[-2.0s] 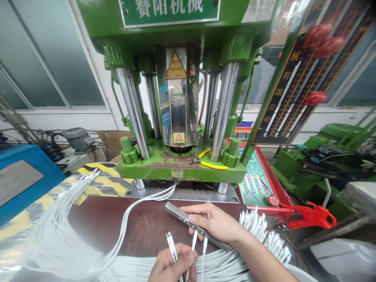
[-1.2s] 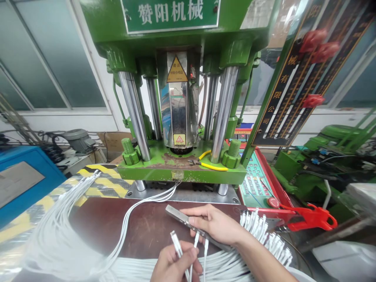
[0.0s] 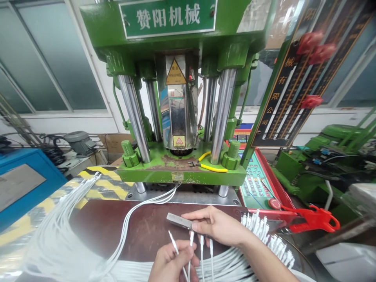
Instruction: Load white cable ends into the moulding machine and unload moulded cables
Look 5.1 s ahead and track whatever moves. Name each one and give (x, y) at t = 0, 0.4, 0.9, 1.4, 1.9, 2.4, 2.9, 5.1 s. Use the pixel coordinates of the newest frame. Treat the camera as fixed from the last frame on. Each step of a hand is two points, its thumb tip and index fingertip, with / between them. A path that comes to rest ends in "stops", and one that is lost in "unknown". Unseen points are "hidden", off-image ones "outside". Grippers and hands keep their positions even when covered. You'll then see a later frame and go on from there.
grey metal jig bar: (197, 228) (199, 222) (199, 223) (198, 224) (197, 219) (188, 219) (192, 222) (185, 227)
bunch of four white cables: (194, 262) (199, 260) (198, 258) (196, 258) (198, 250) (189, 237) (192, 225) (165, 266)
bunch of four white cables: (127, 219) (127, 219) (127, 219) (127, 219) (127, 219) (131, 211) hidden (181, 269)
left hand: (194, 243)/(196, 252) (192, 246)/(192, 244) (189, 240)/(189, 254) (187, 238)/(186, 250) (175, 217)/(174, 224) (168, 196)/(170, 198) unknown
right hand: (192, 230)/(183, 220) (196, 233)/(186, 217) (195, 235)/(184, 218) (194, 236)/(182, 216) (202, 224)/(188, 212) (196, 224)/(188, 221) (202, 210)/(195, 213) (200, 217)/(193, 226)

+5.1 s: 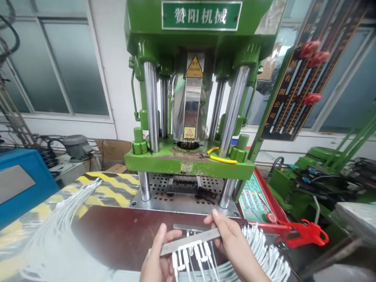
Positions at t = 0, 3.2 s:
grey metal jig bar: (191, 240) (188, 209)
bunch of four white cables: (199, 262) (131, 224)
right hand: (214, 210)/(205, 222) (193, 210)/(196, 212)

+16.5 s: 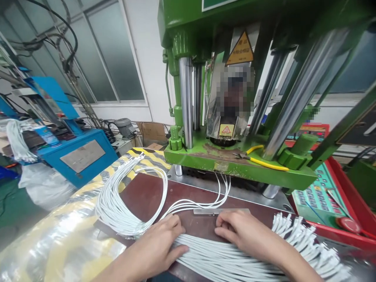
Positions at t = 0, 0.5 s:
left hand: (187, 243)/(189, 238) (183, 232)/(181, 240)
right hand: (219, 228)/(222, 232) (217, 244)/(221, 242)

